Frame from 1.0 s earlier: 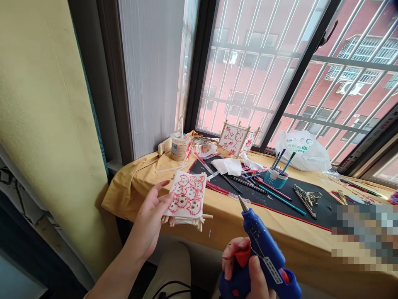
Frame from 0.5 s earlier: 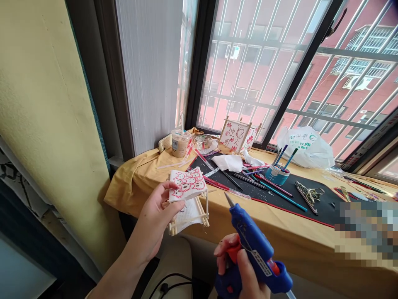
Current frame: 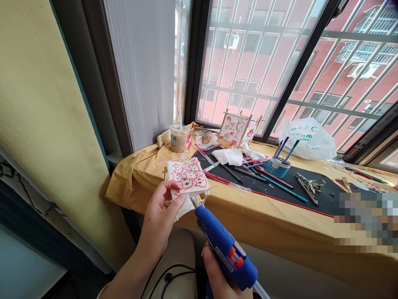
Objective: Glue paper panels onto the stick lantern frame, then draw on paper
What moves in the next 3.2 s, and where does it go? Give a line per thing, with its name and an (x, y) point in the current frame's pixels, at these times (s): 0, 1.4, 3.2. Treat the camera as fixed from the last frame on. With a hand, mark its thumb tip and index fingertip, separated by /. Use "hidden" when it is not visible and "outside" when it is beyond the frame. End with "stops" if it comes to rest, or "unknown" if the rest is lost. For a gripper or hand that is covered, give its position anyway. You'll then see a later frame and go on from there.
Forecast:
blue hot glue gun: (224, 245) (226, 239) (245, 248)
right hand: (207, 244)/(209, 243) (210, 240)/(215, 235) (229, 247)/(217, 234)

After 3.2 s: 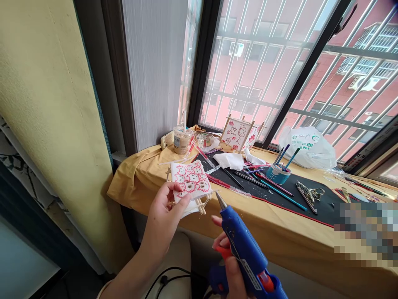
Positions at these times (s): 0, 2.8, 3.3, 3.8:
stick lantern frame with cat-pattern and purple drawing panels: (190, 184) hidden hidden (223, 170)
blue hot glue gun: (245, 251) hidden (282, 240) (292, 246)

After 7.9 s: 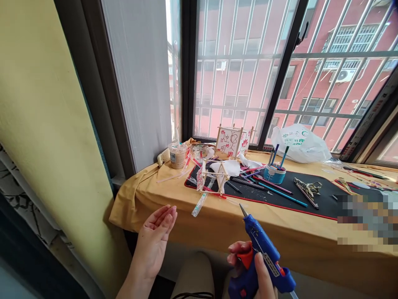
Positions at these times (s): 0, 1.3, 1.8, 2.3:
long clear plastic wrapper with green print: (200, 203) (200, 203) (209, 186) hidden
left hand: (171, 215)/(165, 205) (188, 193)/(186, 185) (200, 181)/(201, 182) unknown

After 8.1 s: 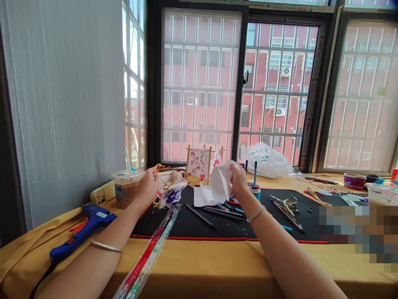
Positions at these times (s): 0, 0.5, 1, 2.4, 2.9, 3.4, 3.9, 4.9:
stick lantern frame with cat-pattern and purple drawing panels: (169, 189) (172, 190) (175, 200) stops
white tissue sheet: (221, 181) (211, 186) (198, 191) (187, 190) (197, 190) (194, 189) (197, 186) (194, 187)
long clear plastic wrapper with green print: (154, 255) (154, 246) (157, 255) stops
left hand: (157, 177)/(158, 172) (168, 179)/(168, 172) (188, 174)/(185, 184) (187, 179)/(189, 175) (187, 182)/(186, 185) (184, 182)/(179, 185) (185, 175)/(186, 182) (187, 177)/(183, 179)

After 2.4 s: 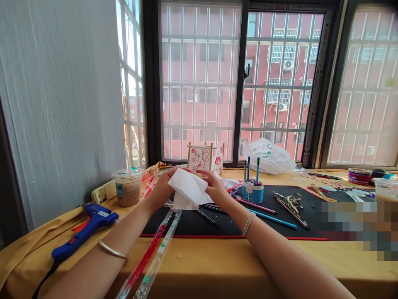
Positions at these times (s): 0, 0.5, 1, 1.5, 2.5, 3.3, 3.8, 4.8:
stick lantern frame with cat-pattern and purple drawing panels: (173, 199) (173, 199) (173, 199) (173, 199) (173, 199) (173, 199) (173, 191) (181, 190)
white tissue sheet: (188, 189) (199, 188) (196, 187) (199, 184) (196, 185) (207, 177) (193, 192) (193, 191)
long red and clear plastic wrapper: (146, 253) (146, 253) (146, 253) (146, 253) (146, 253) (146, 253) (141, 262) (146, 258)
left hand: (188, 177)/(190, 173) (188, 180)/(187, 183) (186, 180)/(180, 184) (186, 173)/(187, 180) (189, 175)/(185, 177) (165, 183)/(163, 178) (181, 181)/(176, 179) (186, 181)/(181, 179)
right hand: (196, 187)/(195, 173) (204, 177)/(200, 179) (206, 180)/(202, 176) (212, 178)/(210, 176) unknown

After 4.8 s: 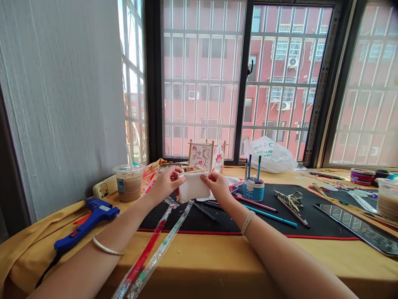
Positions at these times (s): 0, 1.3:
right hand: (201, 176)/(206, 182) (201, 178)/(199, 177)

